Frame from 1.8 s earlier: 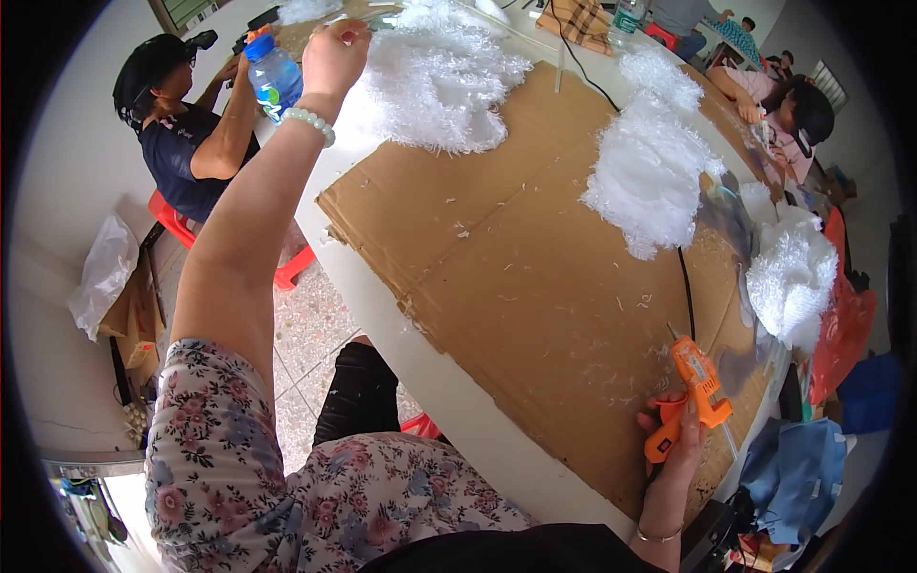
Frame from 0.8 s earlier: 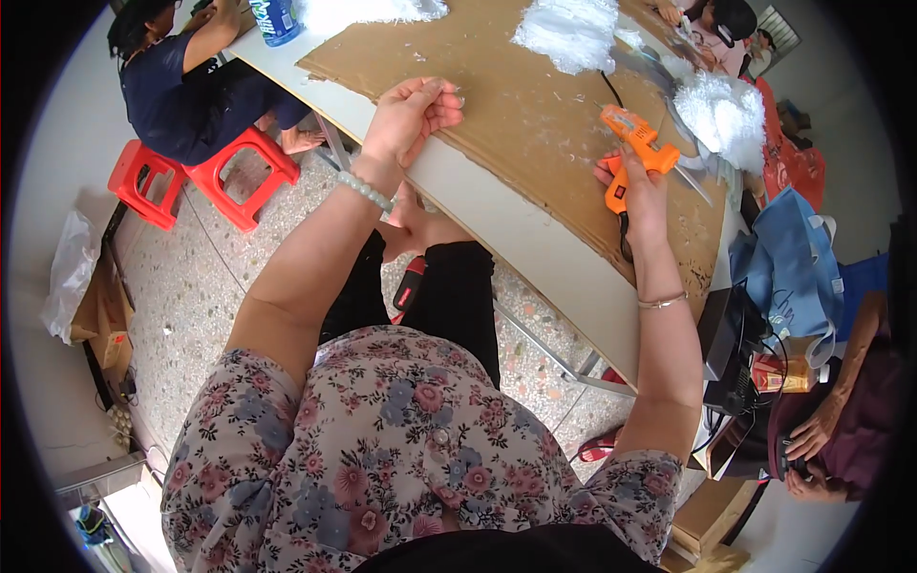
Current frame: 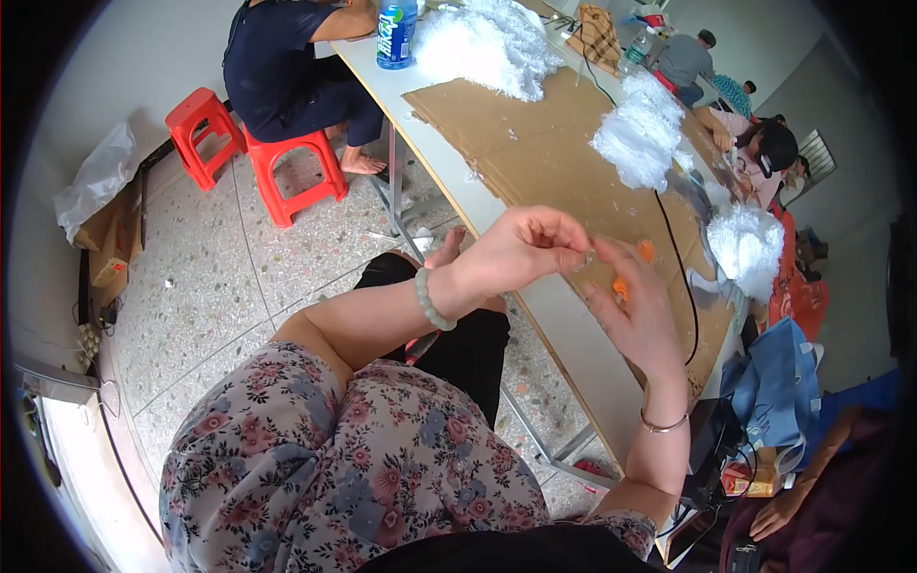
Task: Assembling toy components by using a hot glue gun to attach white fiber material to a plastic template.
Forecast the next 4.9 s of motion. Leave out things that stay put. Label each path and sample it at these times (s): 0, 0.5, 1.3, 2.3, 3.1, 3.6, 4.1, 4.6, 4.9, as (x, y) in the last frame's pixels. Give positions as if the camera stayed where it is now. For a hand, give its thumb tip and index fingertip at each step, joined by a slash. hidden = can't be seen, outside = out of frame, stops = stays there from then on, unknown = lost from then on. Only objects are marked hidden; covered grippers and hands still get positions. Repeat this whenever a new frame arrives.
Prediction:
left hand: (577, 259)/(583, 250) (568, 246)/(574, 226) (549, 212)/(548, 193) (554, 244)/(559, 217) (553, 220)/(566, 205) (370, 129)/(368, 142) (337, 164)/(338, 162) (325, 170)/(329, 154) (370, 153)/(381, 121)
right hand: (604, 284)/(610, 240) (586, 256)/(594, 252) (565, 230)/(572, 219) (574, 235)/(575, 225) (569, 240)/(549, 221) (641, 232)/(634, 204) (668, 163)/(669, 153) (662, 159)/(661, 156) (671, 140)/(673, 140)

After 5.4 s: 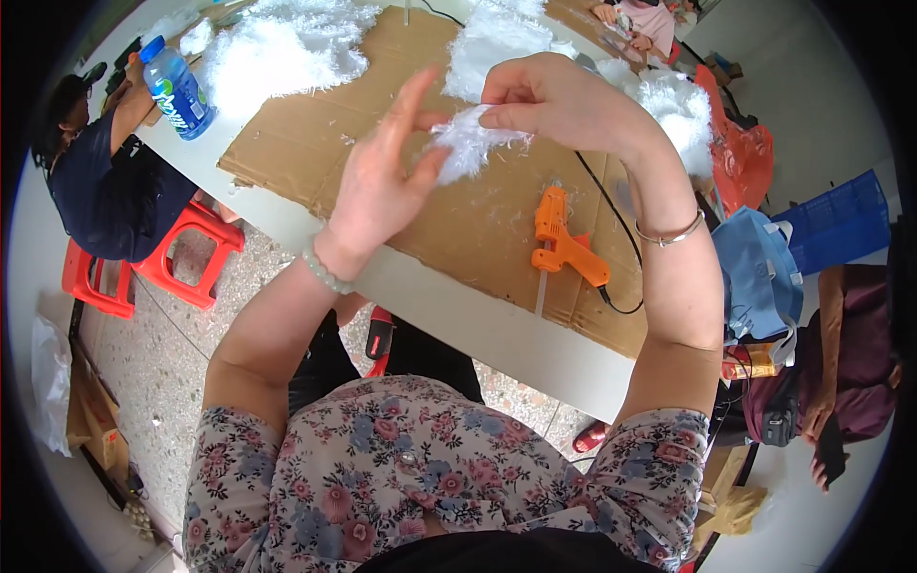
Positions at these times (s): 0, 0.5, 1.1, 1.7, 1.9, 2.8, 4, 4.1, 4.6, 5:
white furry fabric cutout: (467, 140) (458, 159) (423, 149) (457, 188) (465, 197) (475, 205) stops
left hand: (440, 154)/(436, 75) (471, 187)/(452, 82) (371, 149)/(390, 98) (430, 199)/(443, 161) (424, 213)/(463, 192) (421, 196)/(422, 155) (434, 184)/(443, 167) (433, 190)/(449, 169) (417, 179)/(410, 173) (423, 188)/(432, 180)
right hand: (491, 113)/(503, 114) (480, 123)/(486, 116) (473, 140)/(471, 130) (495, 207)/(488, 193) (502, 222)/(491, 204) (581, 273)/(586, 244) (635, 207)/(641, 189) (629, 208)/(637, 193) (643, 194)/(646, 199) (636, 203)/(635, 204)

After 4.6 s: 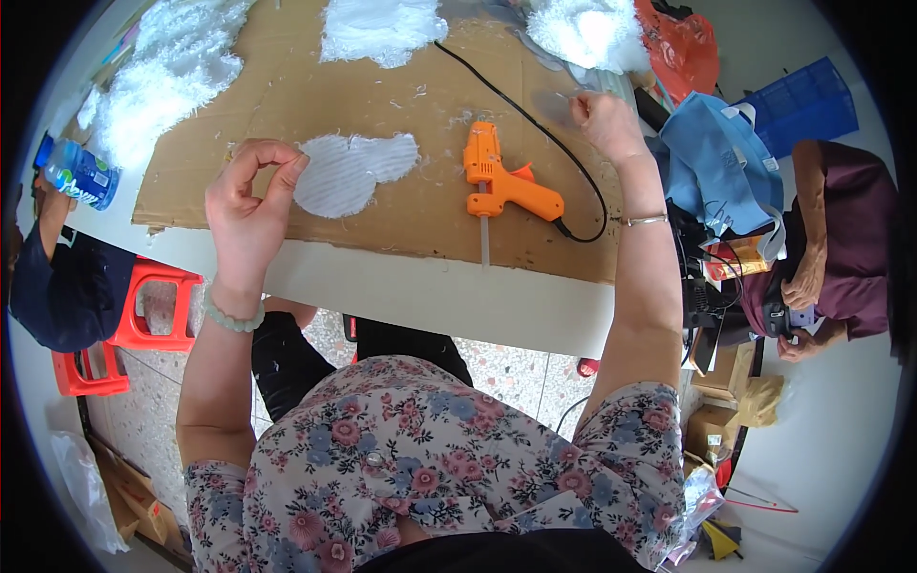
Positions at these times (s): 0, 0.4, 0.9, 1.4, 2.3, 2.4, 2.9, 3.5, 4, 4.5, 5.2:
clear plastic template: (559, 107) (559, 107) (635, 60) (419, 139) (433, 210) (433, 212) (388, 216) (393, 213) (334, 155) (304, 179) (338, 155)
clear plastic template: hidden hidden hidden hidden hidden hidden (448, 167) (449, 158) (520, 131) (609, 84) hidden
left hand: (298, 164)/(289, 161) (301, 173)/(306, 161) (442, 175)/(453, 152) (387, 125)/(423, 133) (373, 215)/(392, 214) (371, 217)/(388, 215) (335, 205)/(353, 185) (337, 209)/(356, 188) (268, 188)/(294, 172) (241, 178)/(261, 167) (277, 146)/(289, 129)
right hand: (572, 101)/(578, 106) (567, 113)/(566, 114) (630, 75)/(627, 81) (453, 170)/(452, 145) (489, 133)/(470, 146) (486, 140)/(468, 155) (476, 142)/(457, 165) (470, 137)/(465, 164) (558, 94)/(544, 132) (614, 88)/(626, 90) (395, 132)/(384, 100)

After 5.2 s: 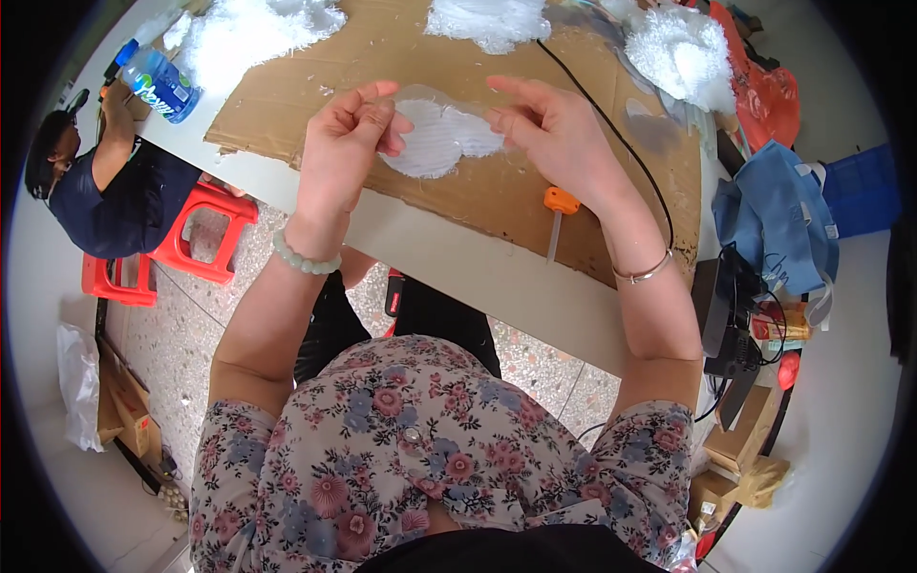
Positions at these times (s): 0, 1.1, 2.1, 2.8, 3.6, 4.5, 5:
clear plastic template: (441, 122) (437, 122) (417, 217) (428, 149) (436, 136) (391, 130) (444, 135)
clear plastic template: hidden hidden (479, 257) (459, 166) (515, 157) (697, 121) hidden
left hand: (382, 98)/(396, 85) (365, 109)/(374, 93) (375, 134)/(398, 137) (382, 138)/(383, 108) (399, 120)/(393, 82) (344, 106)/(355, 100) (391, 121)/(395, 114)
right hand: (502, 114)/(495, 82) (516, 117)/(508, 104) (518, 250)/(513, 257) (490, 143)/(486, 159) (538, 139)/(538, 133) (692, 123)/(692, 133) (551, 118)/(531, 100)

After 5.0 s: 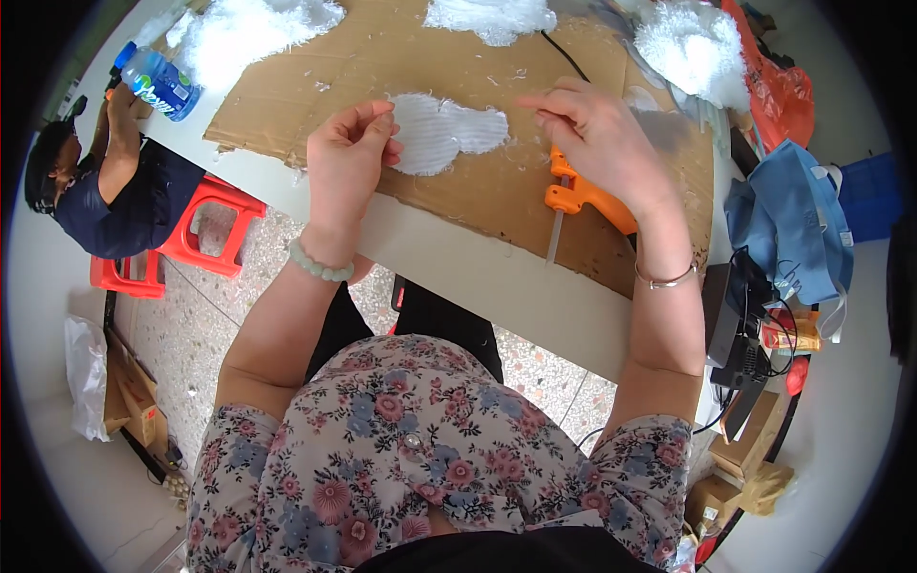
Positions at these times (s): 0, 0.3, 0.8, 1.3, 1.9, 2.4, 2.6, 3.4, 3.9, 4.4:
clear plastic template: (441, 129) (438, 131) (438, 130) (434, 130) (433, 127) (429, 133) (421, 130) stops
left hand: (385, 116)/(389, 108) (387, 122)/(389, 118) (384, 116)/(387, 111) (399, 135)/(398, 130) (385, 131)/(384, 120) (397, 186)/(395, 157) (447, 230)/(451, 181) (451, 219)/(452, 169) stops
right hand: (552, 110)/(531, 92) (521, 137)/(493, 124) (532, 124)/(501, 107) (521, 136)/(492, 125) (513, 142)/(487, 134) (506, 145)/(489, 134) (506, 146)/(488, 133) (611, 165)/(610, 115) (603, 185)/(596, 136) (521, 184)/(491, 155)

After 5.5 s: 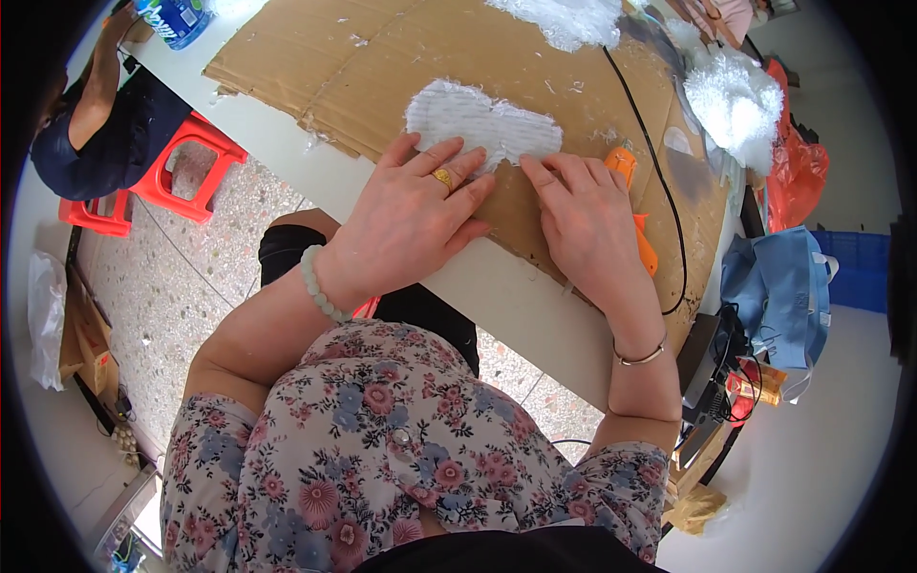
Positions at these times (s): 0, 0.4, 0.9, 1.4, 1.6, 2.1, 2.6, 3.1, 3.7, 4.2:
orange hot glue gun: (625, 186) (625, 186) (625, 186) (625, 186) (625, 186) (625, 186) (625, 186) (612, 206) (645, 188) (626, 163)
right hand: (559, 201)/(537, 162) (651, 262)/(653, 214) (511, 111)/(472, 75) (512, 108)/(475, 71) (510, 106)/(475, 70) (498, 100)/(461, 65) (586, 102)/(554, 50) (634, 261)/(645, 207) (658, 232)/(656, 190) (623, 195)/(614, 179)

